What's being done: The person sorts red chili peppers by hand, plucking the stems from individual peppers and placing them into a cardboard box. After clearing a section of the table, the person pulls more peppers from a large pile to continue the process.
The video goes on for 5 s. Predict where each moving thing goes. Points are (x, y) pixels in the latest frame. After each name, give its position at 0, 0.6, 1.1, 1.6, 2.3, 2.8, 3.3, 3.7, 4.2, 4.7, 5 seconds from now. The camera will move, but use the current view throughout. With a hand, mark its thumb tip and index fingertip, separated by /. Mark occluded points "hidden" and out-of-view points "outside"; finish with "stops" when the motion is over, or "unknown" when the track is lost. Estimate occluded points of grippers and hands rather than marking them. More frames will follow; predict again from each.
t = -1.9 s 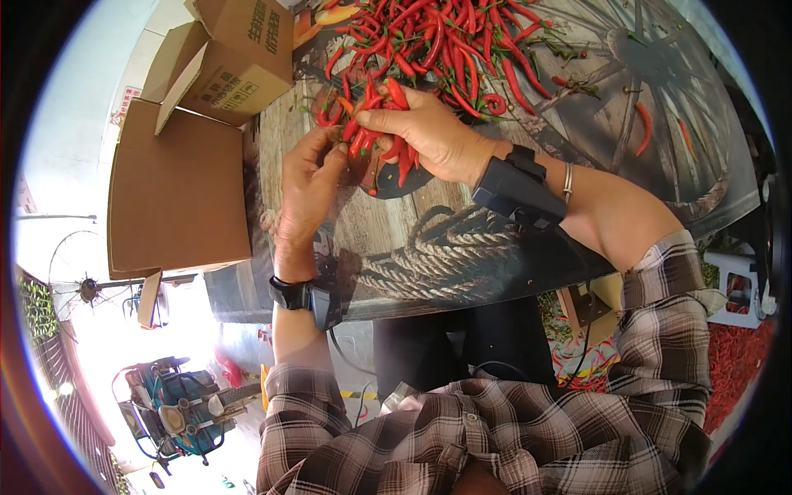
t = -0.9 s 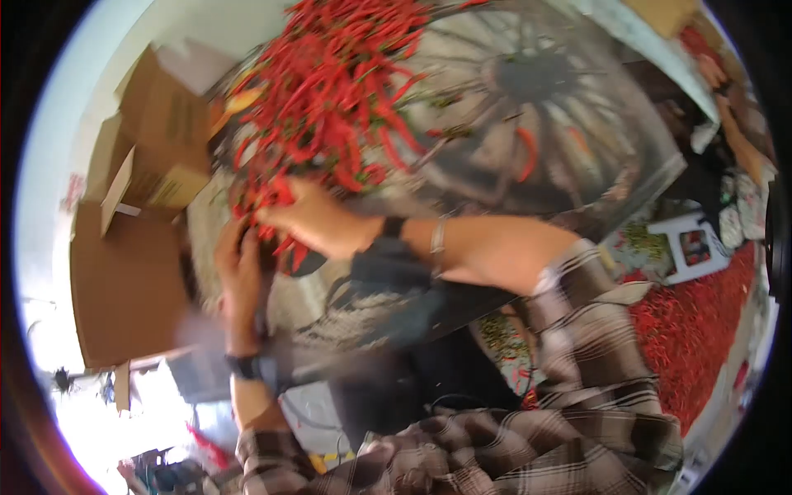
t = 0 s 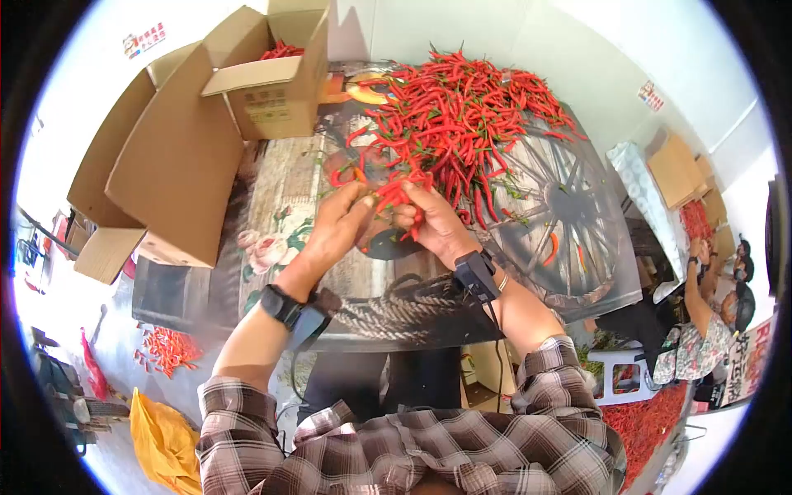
bunch of red chili peppers: (402, 204) (430, 203) (443, 200) (444, 204) (445, 203) (440, 204) (475, 153) outside hidden hidden hidden
left hand: (368, 202)/(370, 202) (333, 174)/(338, 184) (332, 173)/(337, 170) (330, 180)/(336, 169) (331, 188)/(333, 173) (327, 190)/(328, 177) (331, 188)/(333, 177) (330, 187)/(331, 177) (325, 185)/(327, 174) (313, 110)/(318, 107) (292, 128)/(310, 135)
right hand: (407, 184)/(404, 182) (447, 181)/(435, 180) (457, 172)/(444, 177) (458, 173)/(443, 175) (458, 172)/(445, 179) (452, 175)/(436, 174) (496, 117)/(478, 109) outside (438, 126)/(428, 125) (372, 158)/(366, 151) (349, 170)/(346, 164)

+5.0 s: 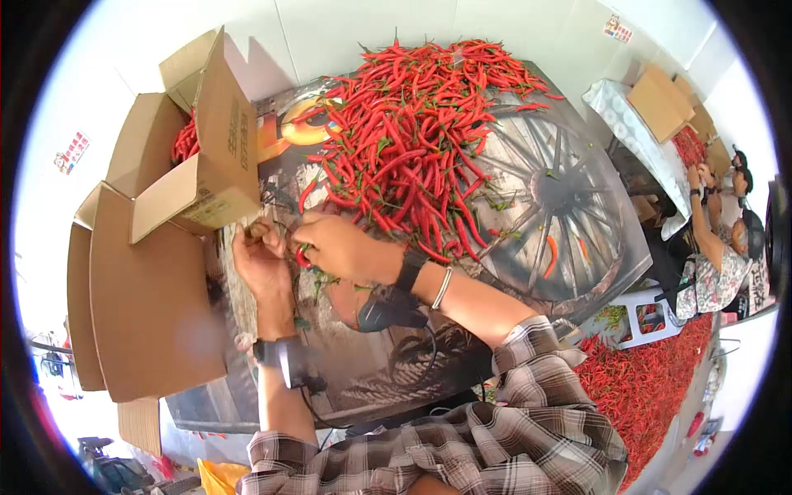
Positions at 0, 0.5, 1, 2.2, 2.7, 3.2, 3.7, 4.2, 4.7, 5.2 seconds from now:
orange chili pepper: (334, 255) (334, 255) (334, 255) (367, 202) (569, 231) (575, 243) stops
long red chili pepper: (372, 274) (372, 274) (372, 274) (372, 274) (372, 274) (372, 274) (369, 278) (346, 238) (336, 222) (315, 225)
short curved red chili pepper: (302, 256) (363, 193) (352, 223) (296, 217) (295, 219) (297, 223) (297, 221) (319, 225) (310, 225) (293, 229)
left hand: (235, 228)/(256, 229) (276, 222)/(293, 206) (349, 223)/(348, 210) (295, 207)/(302, 207) (295, 205)/(307, 207) (298, 209)/(306, 208) (298, 208)/(309, 206) (333, 224)/(334, 212) (329, 217)/(328, 213) (296, 210)/(310, 207)
right hand: (310, 254)/(304, 247) (365, 188)/(358, 183) (357, 218)/(354, 211) (389, 191)/(382, 190) (571, 201)/(574, 217) (572, 194)/(564, 188) (391, 277)/(392, 262) (357, 241)/(344, 207) (375, 208)/(379, 195) (415, 159)/(413, 149)

